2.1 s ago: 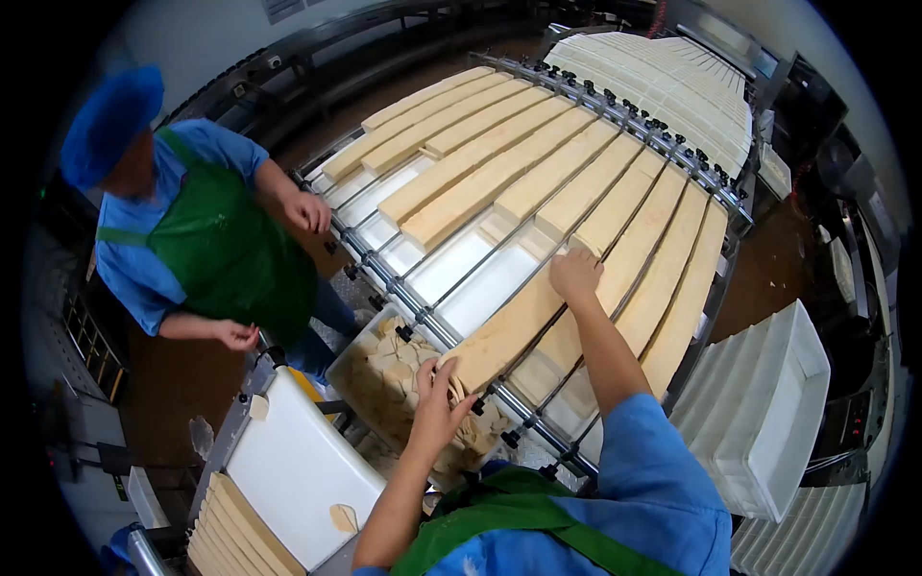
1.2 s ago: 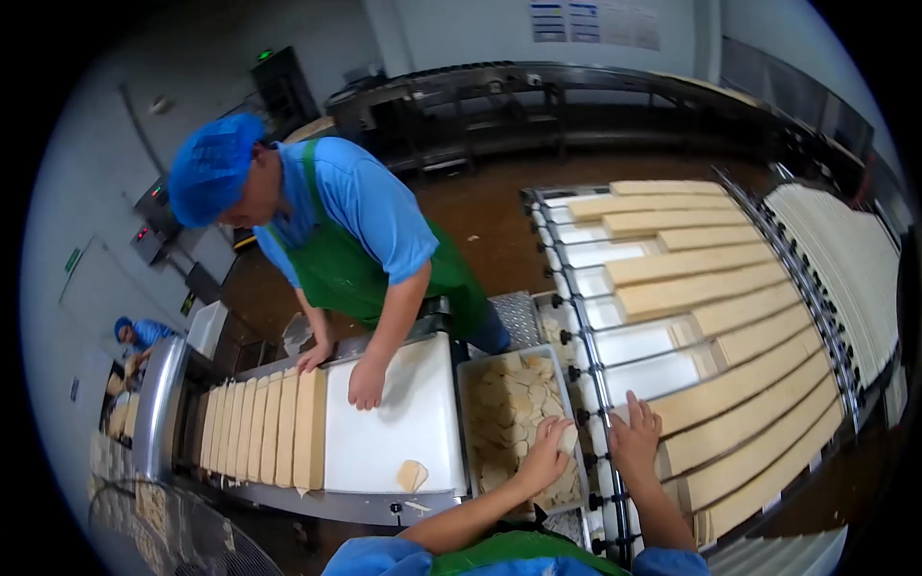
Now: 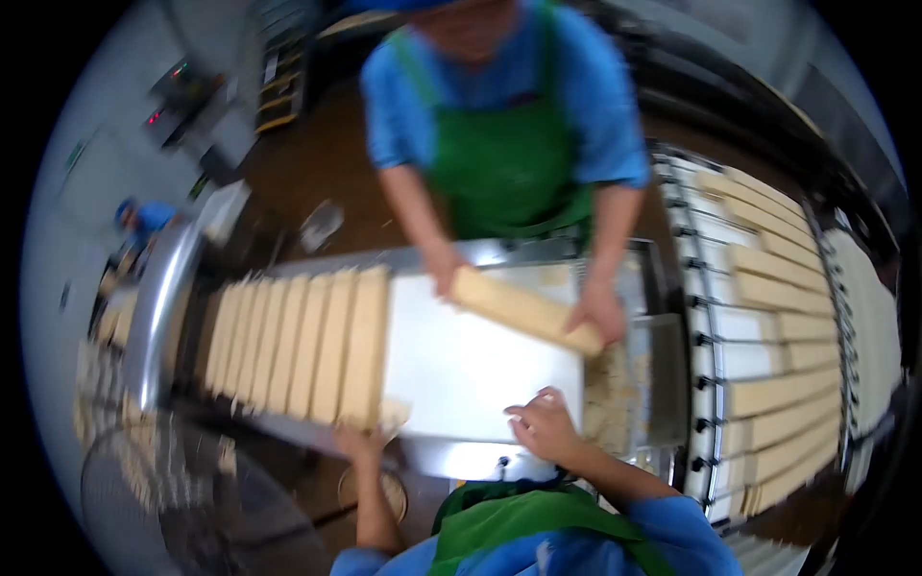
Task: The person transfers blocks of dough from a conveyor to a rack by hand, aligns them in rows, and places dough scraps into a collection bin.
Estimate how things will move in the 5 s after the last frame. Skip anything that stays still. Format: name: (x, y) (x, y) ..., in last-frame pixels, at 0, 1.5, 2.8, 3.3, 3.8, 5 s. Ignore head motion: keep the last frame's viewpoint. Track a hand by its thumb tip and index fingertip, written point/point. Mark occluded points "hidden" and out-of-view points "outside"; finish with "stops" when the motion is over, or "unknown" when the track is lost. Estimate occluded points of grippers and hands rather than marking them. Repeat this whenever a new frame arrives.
long dough block: (366, 346) (532, 334) (764, 357) (755, 359) (770, 359) (770, 359)
flat dough scrap: hidden hidden (525, 424) (525, 424) (521, 418) (531, 401)
left hand: (379, 427)/(347, 416) (487, 389)/(463, 362) (727, 369)/(738, 347) (684, 383)/(686, 350) (520, 432)/(497, 414) (461, 420)/(433, 394)
right hand: (513, 424)/(509, 416) (548, 299)/(587, 289) (786, 351)/(788, 355) (757, 355)/(772, 343) (686, 395)/(700, 365) (683, 390)/(698, 368)

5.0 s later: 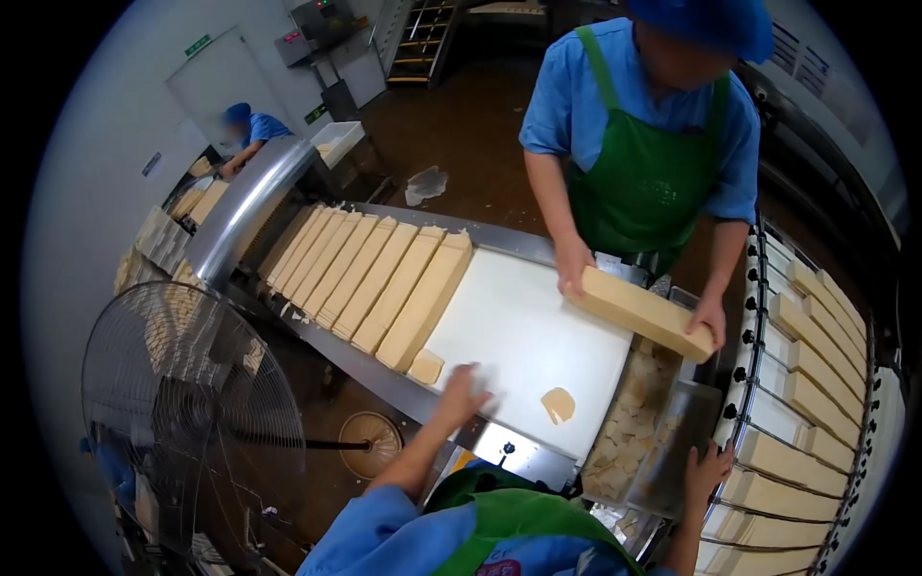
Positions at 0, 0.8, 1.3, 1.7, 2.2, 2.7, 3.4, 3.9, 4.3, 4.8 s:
long dough block: (425, 302) (436, 294) (445, 297) (566, 335) (722, 395) (769, 411) (780, 420) stops
flat dough scrap: (425, 366) (425, 366) (425, 366) (425, 366) (425, 366) (425, 366) (425, 366) (425, 366) (522, 404) hidden
left hand: (488, 396)/(474, 363) (430, 359)/(396, 339) (435, 361)/(399, 344) (502, 388)/(489, 350) (664, 400)/(683, 362) (738, 402)/(756, 376) (750, 408)/(763, 390) (652, 437)/(665, 417) (538, 427)/(532, 399) (603, 477)/(627, 468)
right hand: (696, 455)/(718, 440) (476, 287)/(498, 268) (447, 260)/(469, 241) (576, 303)/(617, 305) (766, 394)/(776, 417) (805, 421)/(800, 431) (808, 424)/(817, 430) (756, 557)/(766, 559) outside outside

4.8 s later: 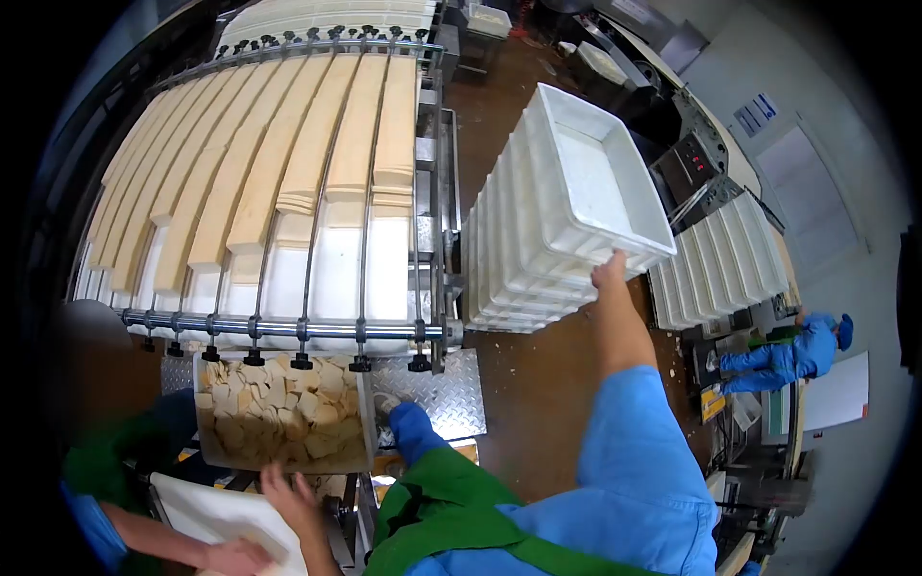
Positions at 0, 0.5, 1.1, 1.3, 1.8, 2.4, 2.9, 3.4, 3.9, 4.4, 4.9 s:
white plastic bin: (595, 176) (600, 173) (593, 249) (601, 318) (556, 432) (319, 419) (272, 423) (277, 410) (273, 413) (276, 414) (232, 412)
left hand: (296, 479)/(271, 465) (316, 489)/(308, 472) (314, 486)/(303, 469) (321, 484)/(310, 467) (476, 428)/(452, 427) (353, 471)/(341, 475) (349, 485)/(332, 487) (354, 479)/(331, 482) (346, 482)/(330, 484) (349, 483)/(330, 488) (391, 498)/(377, 495)
right hand: (611, 245)/(603, 254) (639, 241)/(625, 242) (627, 335)/(609, 343) (628, 444)/(615, 435) (631, 467)/(619, 463) (461, 412)/(454, 398) (344, 412)/(354, 415) (353, 409)/(365, 407) (350, 407)/(364, 406) (357, 410)/(366, 416) (361, 413)/(374, 393)

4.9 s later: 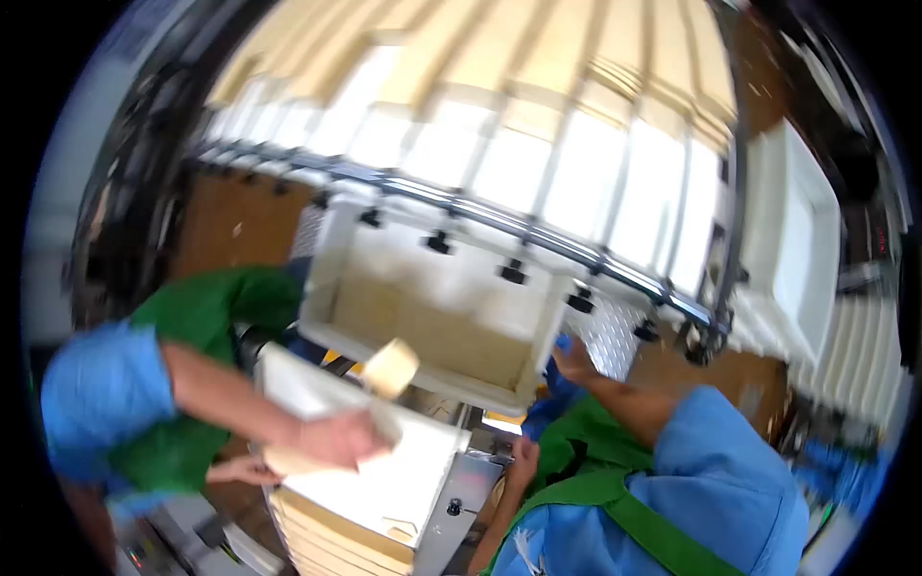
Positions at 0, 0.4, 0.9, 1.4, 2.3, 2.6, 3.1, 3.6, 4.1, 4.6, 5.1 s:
long dough block: (334, 536) (334, 536) (333, 538) (321, 538) (326, 463) (485, 388) (720, 259) (709, 200) (715, 198) hidden hidden
left hand: (535, 446)/(519, 434) (454, 518)/(459, 504) (400, 537)/(391, 561) (394, 539)/(383, 557) (390, 499)/(348, 507) (475, 458)/(432, 455) (688, 362)/(704, 358) (673, 336)/(687, 325) (666, 301)/(673, 280) (500, 422)/(488, 411) (501, 422)/(496, 423)
right hand: (550, 347)/(568, 329) (494, 396)/(491, 390) (383, 442)/(381, 437) (305, 507)/(281, 487) (294, 409)/(296, 354) (557, 205)/(607, 153) (706, 137)/(707, 139) (709, 121)/(710, 120) (699, 116)/(724, 101) (485, 244)/(460, 195) (480, 266)/(448, 224)

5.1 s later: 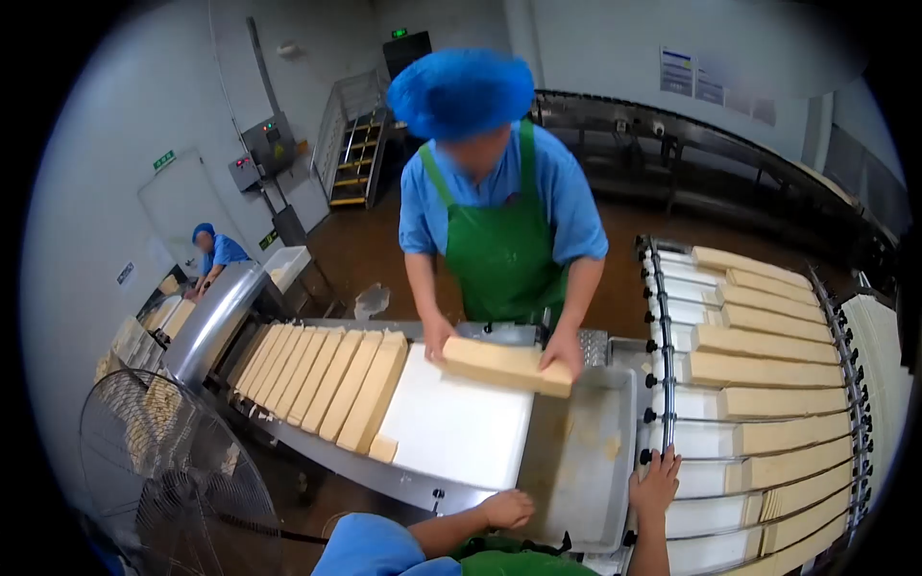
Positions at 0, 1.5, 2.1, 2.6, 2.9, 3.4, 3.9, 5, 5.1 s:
long dough block: (373, 392) (397, 393) (429, 399) (581, 452) (658, 550) (705, 555) (724, 553) (723, 540) (723, 540)
left hand: (526, 519)/(522, 516) (387, 441)/(358, 426) (396, 445)/(378, 421) (511, 463)/(518, 426) (591, 557)/(626, 528) (643, 573)/(672, 557) (657, 548)/(689, 532) (523, 509)/(530, 506) (522, 508)/(530, 506)
right hand: (637, 478)/(656, 454) (411, 376)/(426, 355) (431, 355)/(459, 345) (634, 445)/(672, 455) (719, 543)/(725, 558) (764, 533)/(763, 542) (759, 529)/(778, 534) (624, 476)/(652, 447) (624, 476)/(652, 447)

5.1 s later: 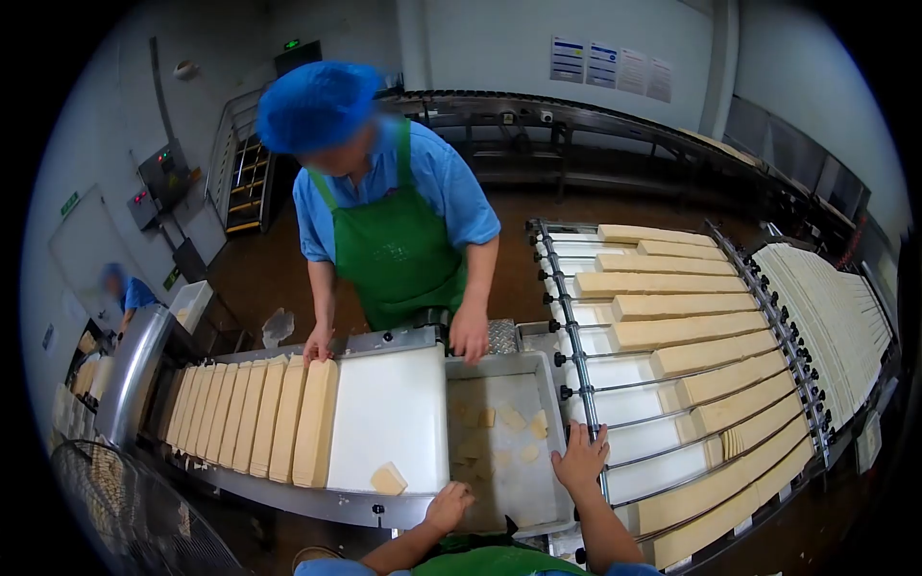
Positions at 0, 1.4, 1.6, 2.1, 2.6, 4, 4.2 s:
long dough block: (287, 419) (287, 419) (317, 421) (323, 421) (396, 418) (676, 465) (676, 465)
left hand: (465, 506)/(472, 501) (320, 476)/(287, 467) (311, 478)/(286, 467) (315, 468)/(289, 455) (356, 476)/(337, 446) (624, 488)/(651, 470) (622, 484)/(647, 462)
right hand: (556, 454)/(577, 422) (479, 460)/(479, 431) (389, 448)/(385, 424) (295, 371)/(307, 353) (379, 377)/(412, 357) (726, 436)/(744, 436) (729, 434)/(748, 439)

